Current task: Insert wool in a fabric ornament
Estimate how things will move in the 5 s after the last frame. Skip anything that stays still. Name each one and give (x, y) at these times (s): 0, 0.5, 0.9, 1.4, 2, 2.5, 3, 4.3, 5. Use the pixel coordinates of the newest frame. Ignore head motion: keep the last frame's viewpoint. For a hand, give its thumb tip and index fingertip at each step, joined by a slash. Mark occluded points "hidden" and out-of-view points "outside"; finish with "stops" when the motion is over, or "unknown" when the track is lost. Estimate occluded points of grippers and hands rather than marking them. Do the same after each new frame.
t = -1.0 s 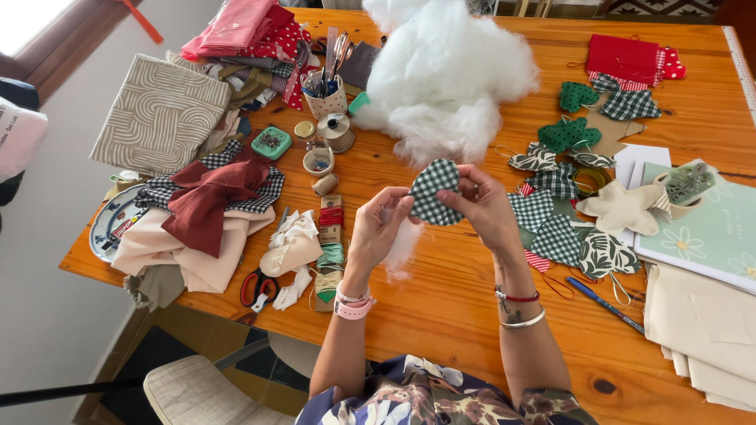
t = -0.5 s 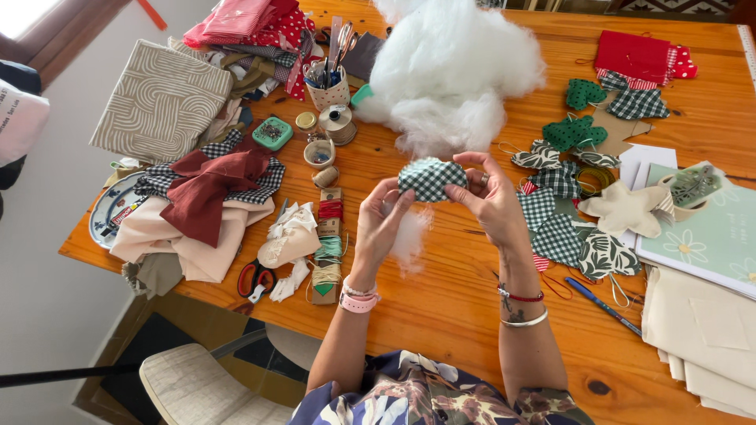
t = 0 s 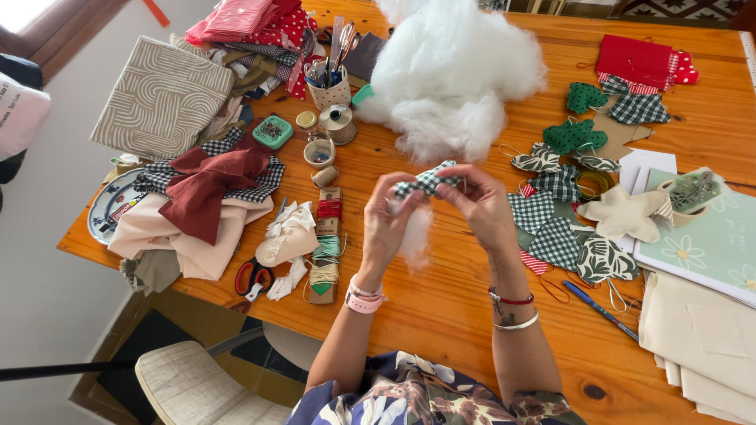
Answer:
green gingham fabric ornament: (428, 182) (428, 177) (427, 186) (426, 186) (428, 185) (428, 187) (433, 197) (438, 225) (442, 211)
small tuft of white wool: (415, 236) (415, 236) (415, 236) (415, 236) (415, 236) (415, 236) (415, 236) (415, 236) (408, 162)
left hand: (422, 191)/(414, 175) (434, 192)/(432, 190) (431, 194)/(430, 196) (428, 196)/(426, 199) (428, 197)/(426, 200) (428, 200)/(426, 203) (426, 203)/(421, 202) (424, 215)/(427, 211) (439, 207)/(427, 181)
right hand: (437, 187)/(442, 168) (435, 188)/(449, 154) (437, 188)/(438, 168) (435, 194)/(435, 173) (436, 196)/(433, 178) (432, 194)/(435, 178) (434, 200)/(431, 195) (427, 205)/(427, 203) (435, 194)/(439, 192)

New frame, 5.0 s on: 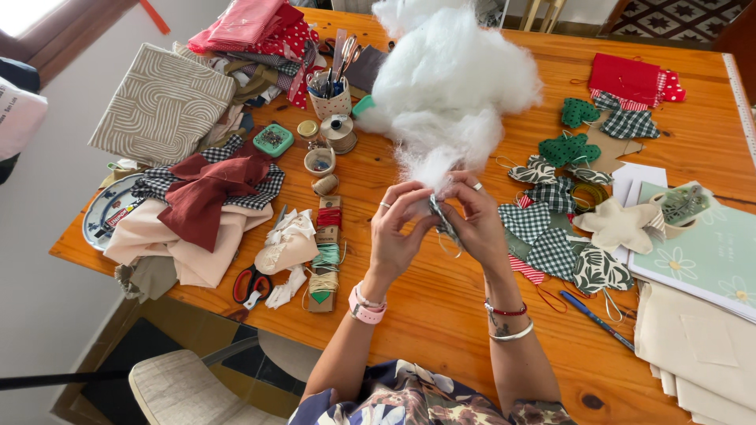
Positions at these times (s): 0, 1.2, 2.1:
green gingham fabric ornament: (444, 220) (424, 233) (426, 218)
small tuft of white wool: (428, 170) (421, 184) (430, 166)
left hand: (441, 216)/(430, 190) (426, 209)/(433, 200) (414, 200)/(408, 204)

